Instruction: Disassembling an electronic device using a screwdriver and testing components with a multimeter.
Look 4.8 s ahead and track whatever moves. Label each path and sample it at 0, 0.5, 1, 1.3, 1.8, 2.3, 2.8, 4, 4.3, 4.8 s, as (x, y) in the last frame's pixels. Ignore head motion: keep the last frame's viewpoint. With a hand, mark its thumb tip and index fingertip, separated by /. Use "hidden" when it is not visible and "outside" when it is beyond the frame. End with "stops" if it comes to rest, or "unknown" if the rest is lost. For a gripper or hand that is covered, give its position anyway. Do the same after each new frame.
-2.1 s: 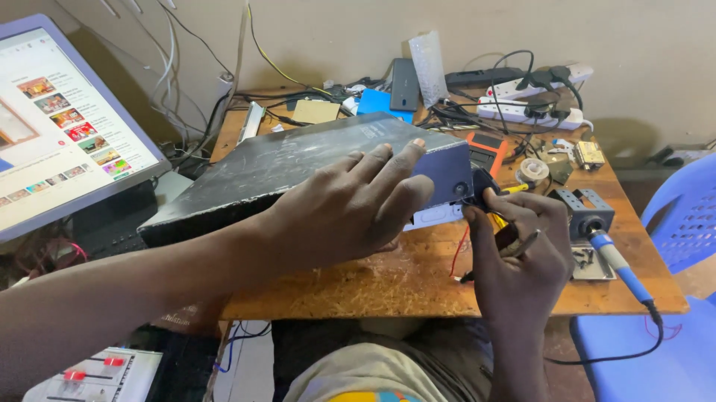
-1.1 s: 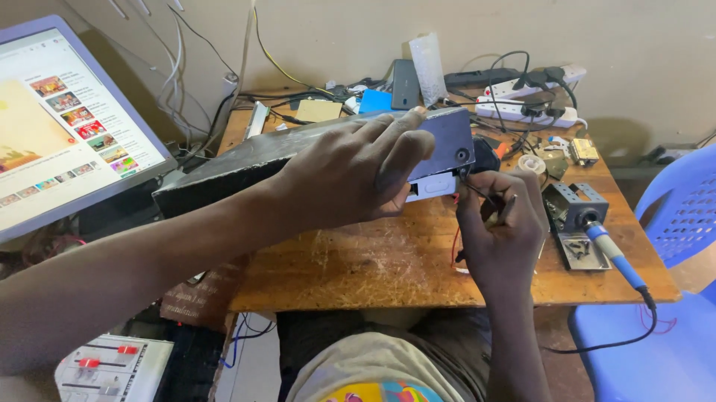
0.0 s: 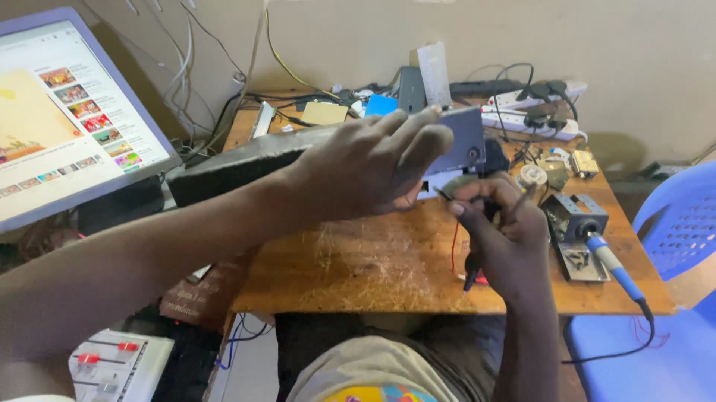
black Sony DVD player: (313, 151) (328, 151) (334, 158) (336, 157) (336, 163) (348, 202) (347, 222) (354, 206) (368, 186) (365, 189)
metal tweezers: (522, 201) (537, 225) (546, 241) stops
left hand: (429, 144)/(433, 143) (433, 160)/(436, 151) (436, 162)/(435, 158) (432, 168)/(436, 158) (416, 223)/(449, 140) (423, 262)/(449, 237) (339, 262)/(311, 220) (229, 238)/(252, 213) (253, 243)/(276, 212) (304, 247)/(312, 245)
right hand: (458, 201)/(462, 201) (494, 160)/(495, 169) (507, 159)/(511, 150) (489, 208)/(497, 138) (482, 195)/(499, 138) (479, 223)/(463, 203) (434, 253)/(430, 238) (453, 241)/(442, 236) (445, 228)/(446, 222) (448, 226)/(436, 223)

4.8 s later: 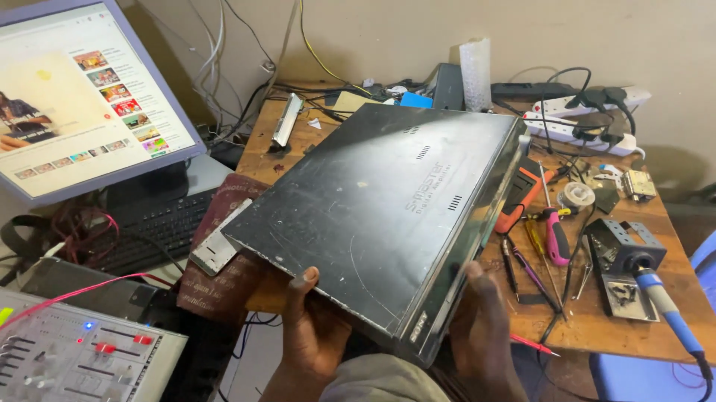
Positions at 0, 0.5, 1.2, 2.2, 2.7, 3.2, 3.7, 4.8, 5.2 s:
black Sony DVD player: (386, 218) (408, 233) (445, 206) (396, 220) (386, 208) (381, 212) (379, 206) (366, 206) (363, 208)
left hand: (316, 276)/(325, 273) (285, 277)/(308, 262) (286, 212)/(307, 207) (285, 306)/(346, 256) (319, 228)/(340, 231) (307, 238)/(331, 245) (307, 234)/(320, 229) (331, 273)/(334, 268) (332, 298)/(320, 297)
right hand: (474, 267)/(460, 262) (505, 211)/(517, 208) (504, 210)/(573, 209) (440, 266)/(499, 238) (547, 258)/(571, 252) (543, 253)/(554, 254) (530, 265)/(534, 265) (524, 239)/(512, 214) (522, 240)/(515, 221)

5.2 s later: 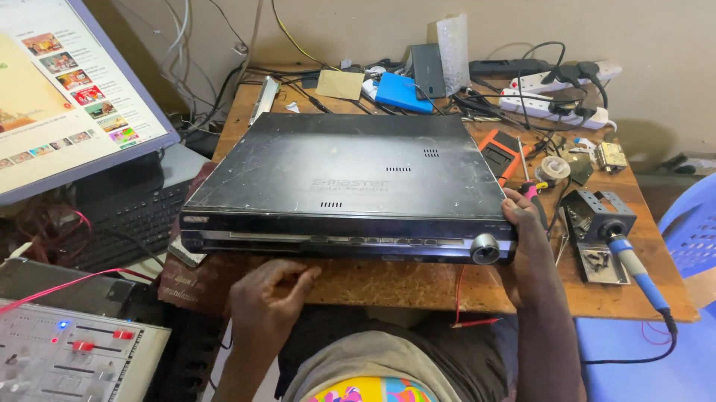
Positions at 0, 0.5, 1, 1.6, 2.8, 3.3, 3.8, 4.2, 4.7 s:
black Sony DVD player: (349, 184) (352, 184) (352, 141) (351, 140) (344, 203) (348, 200) (347, 199) (354, 200) (381, 210)
orange multimeter with probes: (499, 155) (499, 155) (477, 194) (481, 187) (411, 185) (393, 196) (401, 195) (419, 205) (419, 205)
left hand: (321, 275)/(309, 275) (370, 248)/(361, 210) (380, 172)/(365, 124) (377, 169)/(368, 116) (361, 281)/(360, 254) (353, 293)/(357, 258) (349, 294)/(359, 263) (248, 211)/(223, 192) (291, 231)/(275, 215)
right hand: (508, 208)/(500, 191) (511, 198)/(499, 185) (484, 202)/(494, 181) (471, 194)/(497, 178) (433, 205)/(435, 177) (385, 243)/(400, 197) (389, 240)/(413, 195) (448, 201)/(480, 180) (482, 211)/(494, 203)

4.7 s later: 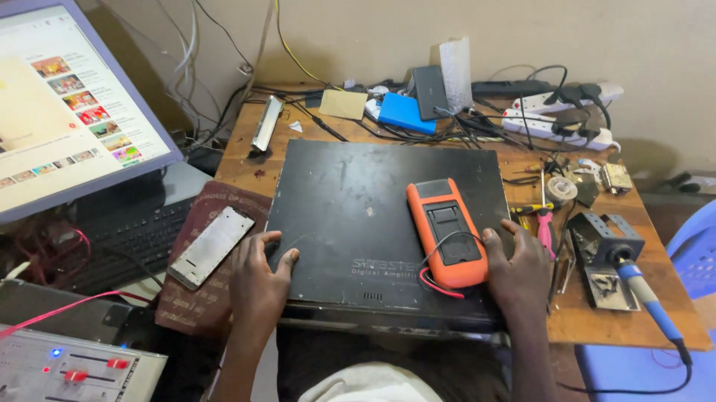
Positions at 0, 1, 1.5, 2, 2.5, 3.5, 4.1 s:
orange multimeter with probes: (445, 232) (445, 232) (445, 232) (445, 232) (422, 228) (372, 217) (358, 212)
left hand: (295, 254)/(279, 237) (304, 335)/(253, 262) (299, 319)/(246, 284) (289, 315)/(243, 278) (276, 304)/(261, 278) (375, 232)/(360, 196) (363, 231)/(344, 191)
right hand: (489, 234)/(501, 225) (390, 198)/(406, 164) (264, 291)/(246, 268) (263, 279)/(247, 251) (407, 240)/(440, 192) (408, 218)/(400, 194) (374, 240)/(384, 228)

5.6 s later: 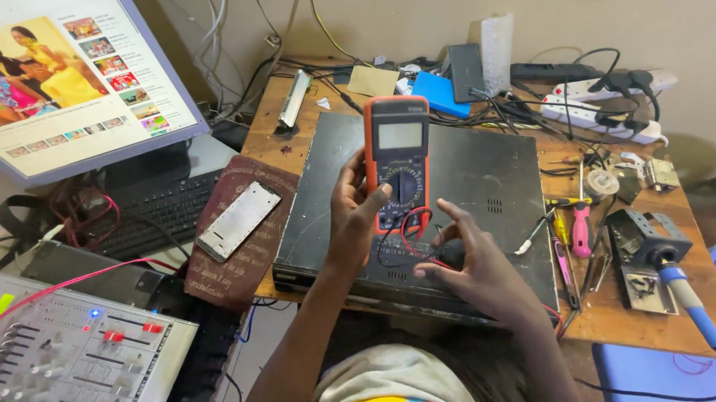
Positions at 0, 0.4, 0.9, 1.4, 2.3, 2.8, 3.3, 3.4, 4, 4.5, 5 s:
orange multimeter with probes: (397, 163) (344, 112) (381, 169) (378, 154) (411, 183) (410, 176) (434, 196) (438, 198) (480, 197) (528, 187) (534, 198)
left hand: (392, 188)/(368, 148) (366, 159)/(329, 119) (392, 181)/(362, 155) (395, 165)/(352, 138) (387, 192)/(372, 162) (398, 167)/(384, 152) (434, 201)/(422, 171) (436, 202)/(429, 175) (487, 185)/(468, 179) (554, 163)/(526, 175) (394, 186)/(374, 167)
right hand: (425, 273)/(439, 206) (484, 256)/(470, 192) (526, 172)/(508, 158) (441, 229)/(426, 212) (449, 131)/(433, 137) (433, 238)/(419, 225) (443, 254)/(421, 258) (446, 254)/(422, 256) (538, 231)/(507, 221) (543, 187)/(540, 189) (540, 209)/(555, 194)

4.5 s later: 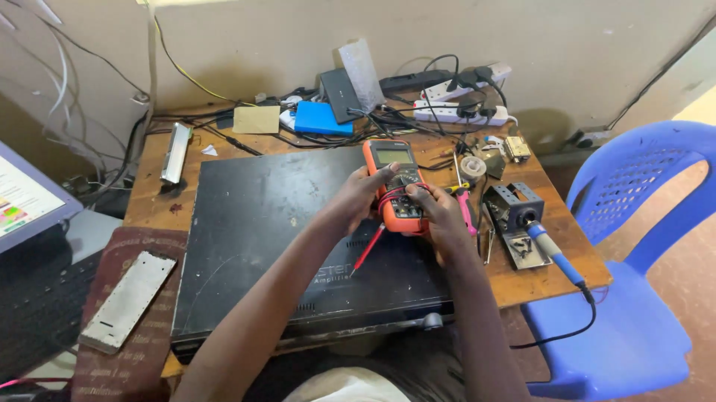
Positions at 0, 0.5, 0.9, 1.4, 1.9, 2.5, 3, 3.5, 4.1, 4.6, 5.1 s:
black Sony DVD player: (313, 246) (313, 246) (300, 241) (289, 242) stops
orange multimeter with probes: (397, 186) (403, 195) (379, 200) (373, 181) (375, 174) (366, 174) (366, 170) (366, 180) stops
pink-handled screwdriver: (464, 203) (464, 203) (464, 203) (464, 203) (464, 203) (464, 203) (464, 203) (443, 201) (441, 230) (442, 222) (442, 244)
left hand: (406, 162)/(396, 175) (274, 217)/(252, 203) (197, 261)/(186, 239) (217, 254)/(172, 224) (402, 245)/(347, 174) (335, 193)/(336, 186) (374, 225)/(361, 172) (396, 231)/(384, 188) (429, 266)/(429, 249) (409, 274)/(415, 253) (410, 273)/(411, 257)
right hand: (410, 183)/(414, 184) (409, 204)/(423, 186) (400, 207)/(402, 186) (389, 183)/(399, 174) (401, 176)/(400, 175) (371, 176)/(394, 167) (446, 219)/(464, 199) (444, 211)/(449, 197) (439, 246)/(446, 225) (434, 224)/(446, 219) (450, 196)/(445, 186)

